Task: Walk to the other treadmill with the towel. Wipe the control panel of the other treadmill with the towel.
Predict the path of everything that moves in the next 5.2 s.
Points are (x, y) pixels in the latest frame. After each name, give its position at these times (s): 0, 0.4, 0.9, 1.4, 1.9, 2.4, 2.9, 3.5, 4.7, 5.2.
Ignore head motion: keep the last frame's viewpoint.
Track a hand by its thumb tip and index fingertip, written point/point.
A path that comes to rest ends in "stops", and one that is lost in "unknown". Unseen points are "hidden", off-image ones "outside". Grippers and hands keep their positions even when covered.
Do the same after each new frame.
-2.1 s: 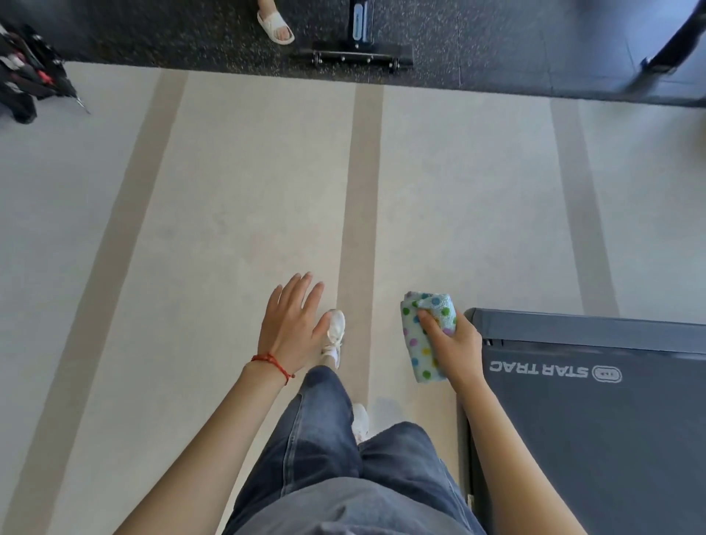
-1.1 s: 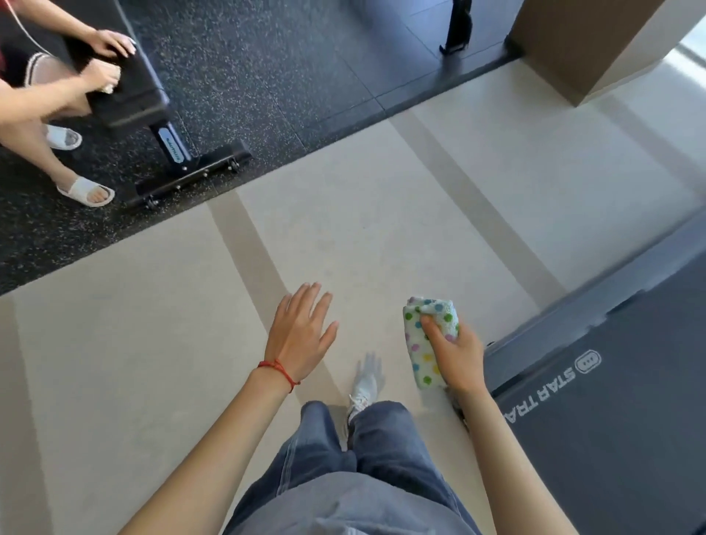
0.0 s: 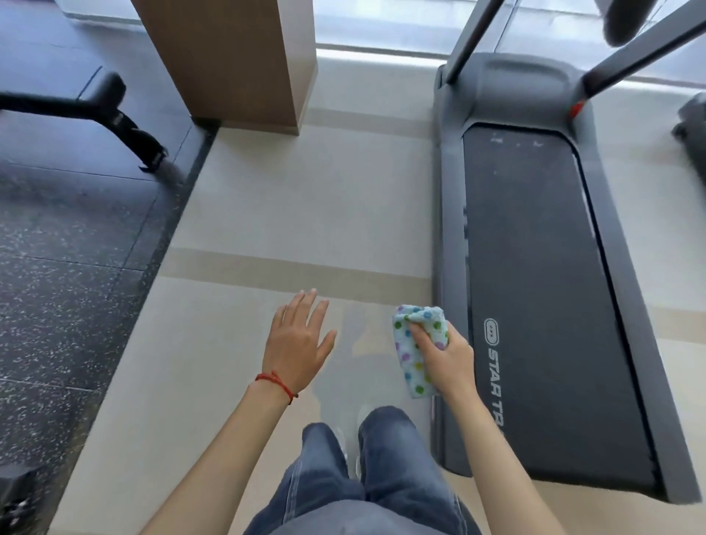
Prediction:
polka-dot towel: (419, 349) (436, 230) (441, 128) (442, 33) outside outside outside outside outside outside
left hand: (330, 327)/(320, 307) (361, 222)/(351, 212) (381, 128)/(372, 126) (390, 31)/(383, 32) outside outside outside outside outside outside
right hand: (412, 323)/(417, 327) (430, 209)/(433, 214) (436, 112)/(439, 116) (440, 18)/(443, 25) outside outside outside outside outside outside

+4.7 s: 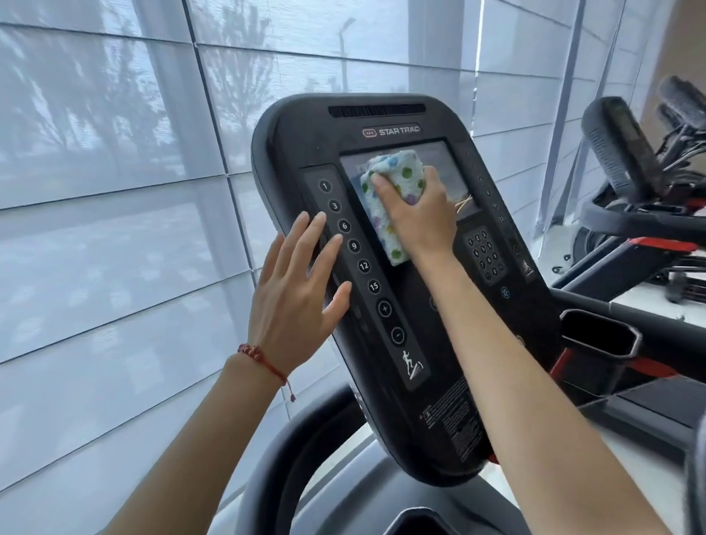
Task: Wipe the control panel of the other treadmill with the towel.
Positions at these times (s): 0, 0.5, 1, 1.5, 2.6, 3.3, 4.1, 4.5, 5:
polka-dot towel: (392, 204) (388, 176) (459, 158) (402, 193) (386, 206) (335, 144) (341, 270) (373, 259) (388, 306)
left hand: (343, 273)/(332, 236) (343, 271)/(334, 234) (342, 271)/(334, 235) (342, 268)/(334, 235) (345, 268)/(333, 232) (280, 183)/(269, 133) (301, 206)/(299, 159) (311, 221)/(314, 179) (323, 230)/(321, 189)
right hand: (371, 177)/(398, 186) (374, 153)/(396, 162) (453, 136)/(470, 146) (382, 173)/(397, 177) (364, 188)/(380, 194) (314, 116)/(335, 127) (328, 244)/(351, 249) (361, 230)/(378, 237) (373, 273)/(390, 281)

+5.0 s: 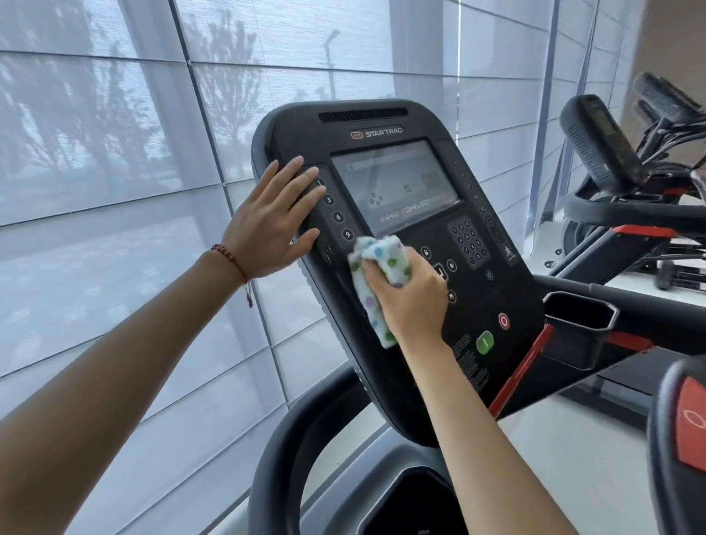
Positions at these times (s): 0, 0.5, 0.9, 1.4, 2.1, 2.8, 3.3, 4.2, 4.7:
polka-dot towel: (379, 286) (398, 322) (445, 238) (419, 263) (425, 290) (502, 265) (425, 352) (495, 229) (508, 240)
left hand: (318, 222)/(315, 185) (353, 246)/(348, 211) (370, 283)/(363, 251) (373, 293)/(367, 264) (371, 293)/(367, 265) (371, 291)/(367, 265) (371, 291)/(366, 264) (379, 261)/(369, 233) (376, 246)/(368, 232)
right hand: (365, 256)/(381, 264) (391, 297)/(401, 301) (437, 218)/(444, 228) (412, 242)/(421, 251) (411, 266)/(423, 275) (494, 245)/(503, 255) (414, 331)/(429, 339) (496, 210)/(503, 224) (508, 219)/(516, 235)

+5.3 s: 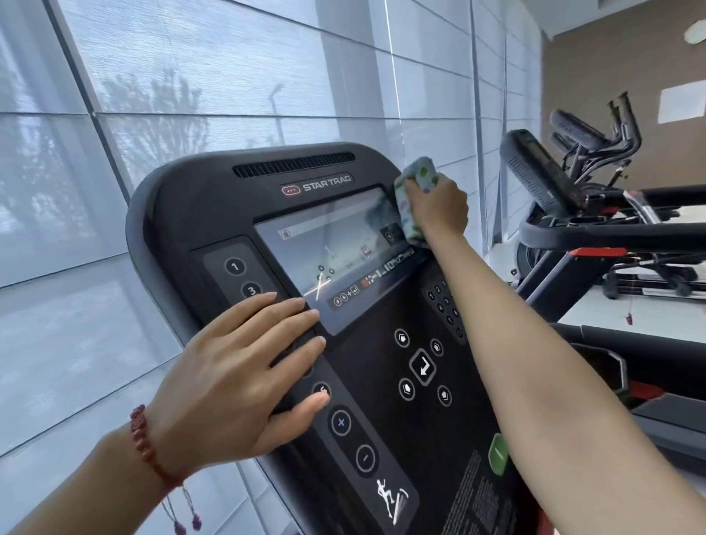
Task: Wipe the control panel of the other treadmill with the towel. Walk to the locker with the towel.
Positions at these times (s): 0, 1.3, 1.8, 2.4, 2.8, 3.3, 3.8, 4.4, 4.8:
polka-dot towel: (414, 196) (433, 381) (387, 517) hidden hidden hidden hidden hidden hidden
left hand: (330, 366)/(315, 331) (304, 435)/(292, 376) outside unknown
right hand: (409, 177)/(420, 189) (409, 345)/(426, 359) (355, 466)/(378, 469) unknown

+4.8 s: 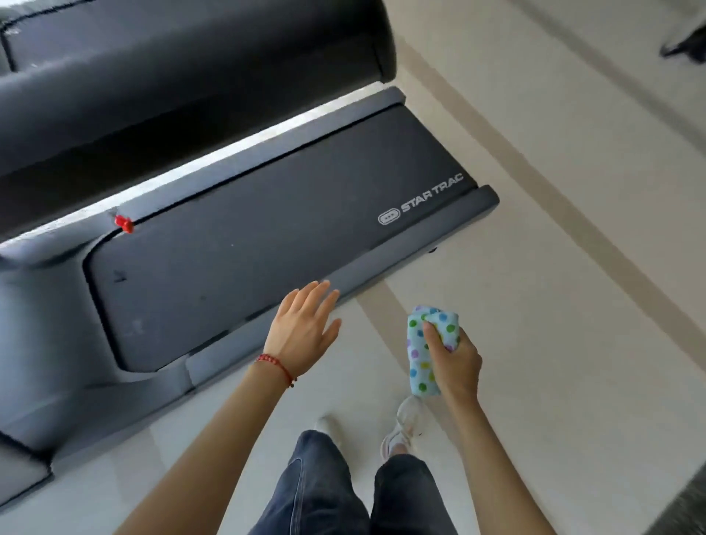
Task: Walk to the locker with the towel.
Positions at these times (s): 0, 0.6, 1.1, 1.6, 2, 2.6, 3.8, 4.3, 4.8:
polka-dot towel: (430, 349) (659, 380) outside outside outside outside outside outside outside
left hand: (336, 317)/(328, 302) (593, 291)/(551, 283) (692, 226)/(647, 227) outside outside outside outside outside outside
right hand: (429, 322)/(430, 329) (670, 355)/(661, 360) outside outside outside outside outside outside outside

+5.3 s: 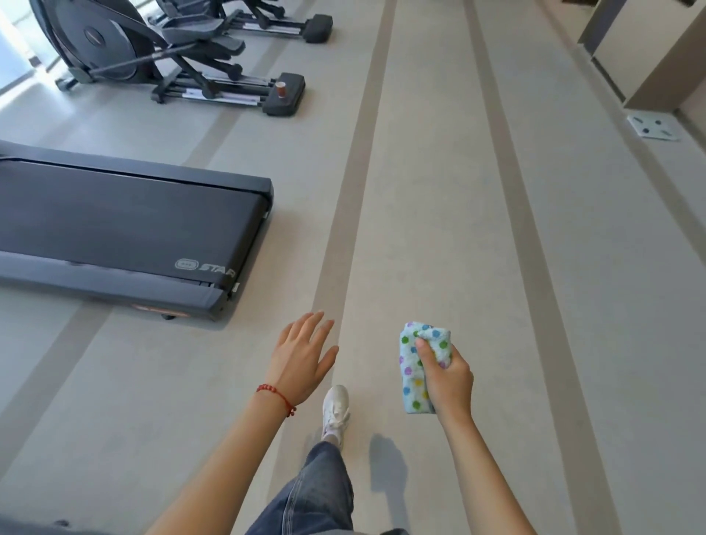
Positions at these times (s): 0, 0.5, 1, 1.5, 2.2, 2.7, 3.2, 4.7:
polka-dot towel: (424, 365) (404, 200) (415, 103) (393, 51) (396, 13) outside outside outside
left hand: (339, 337)/(329, 331) (341, 174)/(334, 185) (365, 89)/(357, 105) (354, 39)/(349, 54) (367, 5)/(362, 20) outside outside outside
right hand: (419, 340)/(419, 347) (402, 184)/(403, 189) (412, 89)/(413, 96) (391, 42)/(392, 47) (396, 7)/(396, 10) outside outside outside

